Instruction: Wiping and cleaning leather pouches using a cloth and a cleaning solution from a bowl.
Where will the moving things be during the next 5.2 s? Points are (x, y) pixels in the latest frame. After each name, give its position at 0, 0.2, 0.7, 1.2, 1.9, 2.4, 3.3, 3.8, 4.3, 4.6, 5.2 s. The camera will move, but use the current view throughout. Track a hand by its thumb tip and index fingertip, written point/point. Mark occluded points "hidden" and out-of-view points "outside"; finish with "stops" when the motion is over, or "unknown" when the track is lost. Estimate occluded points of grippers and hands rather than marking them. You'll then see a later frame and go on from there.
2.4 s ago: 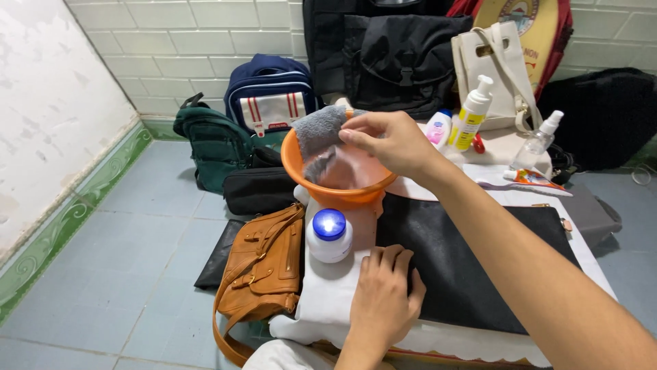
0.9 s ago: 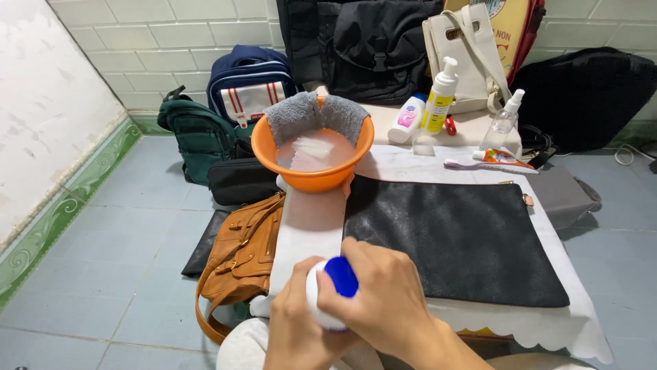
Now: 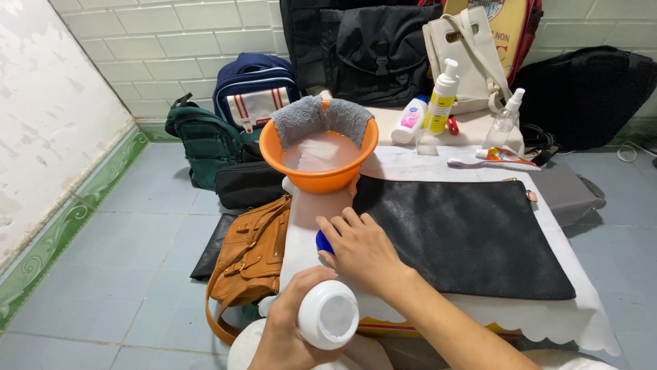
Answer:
white cream jar: (327, 313) (318, 300) (318, 286) (316, 284) (308, 288) (302, 290) (307, 295) (311, 295) (309, 298) (304, 296) (296, 303)
left hand: (349, 346)/(337, 275) (344, 328)/(321, 263) (338, 304)/(320, 255) (339, 306)/(315, 253) (332, 307)/(298, 254) (329, 304)/(293, 256) (337, 311)/(299, 261) (340, 311)/(302, 263) (339, 312)/(299, 264) (334, 310)/(293, 264) (328, 314)/(284, 270)
right hand: (323, 250)/(323, 216) (342, 240)/(330, 209) (347, 325)/(347, 306) (354, 315)/(327, 293) (425, 252)/(422, 232) (507, 256)/(499, 242) (520, 311)/(519, 283) (430, 314)/(428, 280) (474, 286)/(469, 254) (467, 302)/(421, 273) (360, 274)/(367, 248)

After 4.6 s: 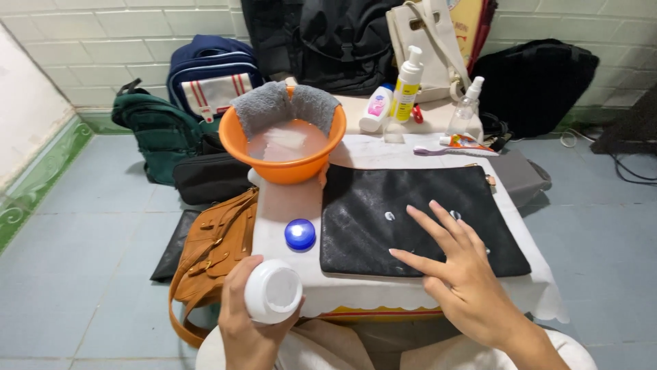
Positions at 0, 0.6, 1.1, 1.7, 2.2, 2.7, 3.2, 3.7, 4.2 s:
white cream jar: (273, 291) (264, 299) (257, 299) (278, 312) (281, 297) (279, 253) (286, 212) stops
blue jar lid: (300, 233) (300, 233) (298, 231) (286, 288) (297, 273) (280, 232) (286, 197) (284, 199) (289, 198)
left hand: (304, 303)/(260, 259) (299, 307)/(250, 266) (290, 308)/(240, 268) (313, 336)/(291, 273) (316, 308)/(279, 256) (312, 256)/(263, 223) (318, 215)/(267, 200) (315, 213)/(267, 206) (324, 212)/(258, 203)
right hand: (433, 283)/(390, 258) (329, 264)/(336, 237) (289, 255)/(286, 211) (282, 314)/(261, 280) (276, 293)/(270, 257) (360, 220)/(352, 193) (395, 204)/(381, 186) (343, 228)/(335, 214) (340, 241)/(321, 215)

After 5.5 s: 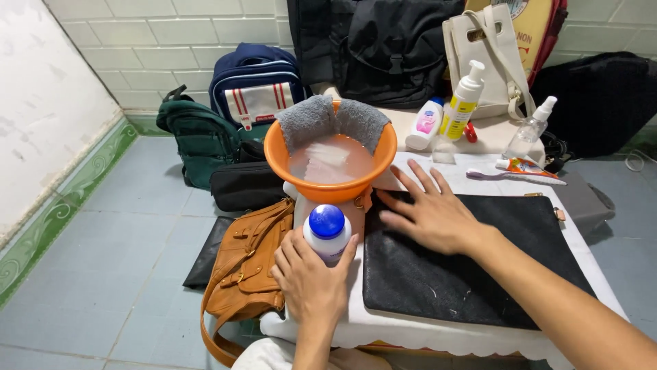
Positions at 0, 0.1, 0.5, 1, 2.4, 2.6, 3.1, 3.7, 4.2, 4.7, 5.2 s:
right hand: (387, 220)/(384, 199) (378, 205)/(375, 186) (377, 219)/(379, 198) (383, 235)/(376, 213) (386, 245)/(377, 221) (396, 332)/(367, 297) (380, 239)/(377, 227) (386, 318)/(361, 277) (389, 304)/(365, 263) (411, 358)/(376, 308) (386, 337)/(360, 298)

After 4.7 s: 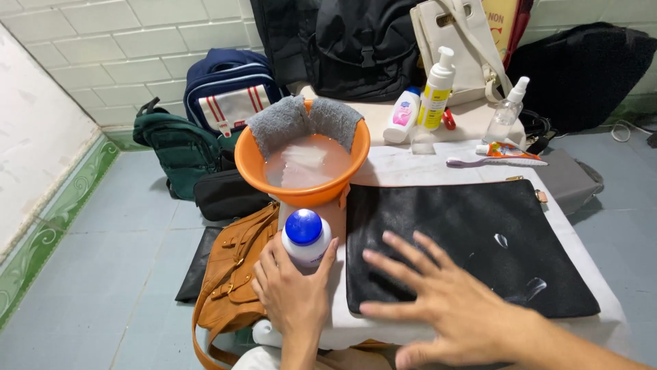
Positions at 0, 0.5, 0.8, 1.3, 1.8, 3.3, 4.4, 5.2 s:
left hand: (340, 245)/(283, 238) (340, 247)/(283, 239) (338, 246)/(268, 235) (335, 277)/(282, 258) (384, 314)/(365, 291) (395, 326)/(371, 306) (362, 262)/(356, 240) (361, 262)/(356, 240)
right hand: (395, 363)/(361, 312) (369, 343)/(344, 303) (357, 287)/(348, 250) (352, 249)/(357, 228) (355, 226)/(367, 222) (422, 288)/(423, 256) (393, 315)/(390, 283) (421, 239)/(433, 218)

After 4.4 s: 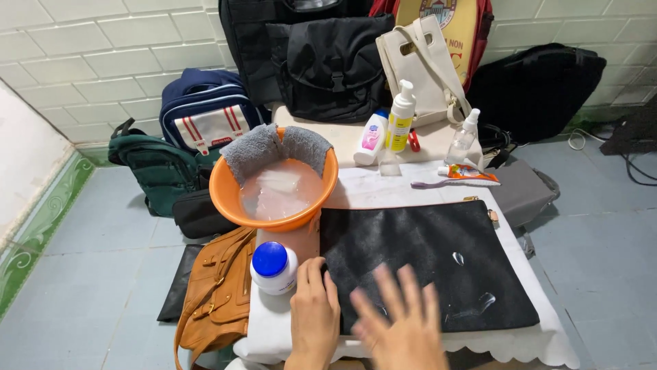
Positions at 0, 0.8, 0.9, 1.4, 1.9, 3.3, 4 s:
right hand: (356, 329)/(354, 299) (380, 257)/(393, 235) (336, 297)/(342, 265) (329, 288)/(333, 258) (331, 290)/(339, 257) (370, 267)/(380, 236) (383, 348)/(386, 299)

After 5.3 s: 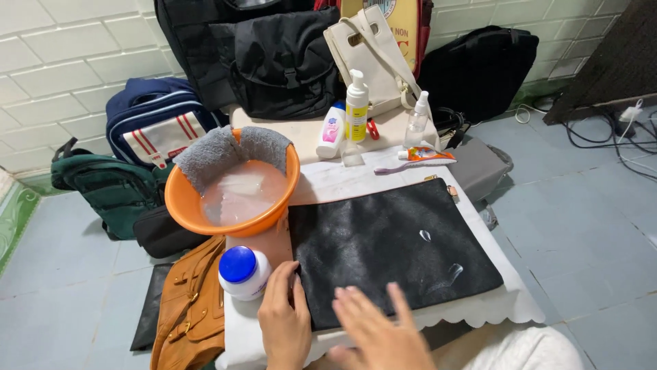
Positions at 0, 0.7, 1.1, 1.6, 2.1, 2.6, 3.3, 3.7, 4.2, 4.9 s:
left hand: (297, 287)/(295, 266) (292, 288)/(292, 267) (293, 288)/(291, 262) (292, 289)/(289, 262) (293, 286)/(289, 264) (293, 286)/(287, 264) (307, 281)/(292, 267) stops
right hand: (330, 351)/(336, 304) (370, 259)/(381, 226) (349, 349)/(345, 298) (306, 316)/(318, 263) (320, 249)/(343, 215) (343, 244)/(366, 210) (345, 296)/(357, 249) (370, 239)/(389, 212) (411, 230)/(425, 198) (409, 223)/(428, 190)

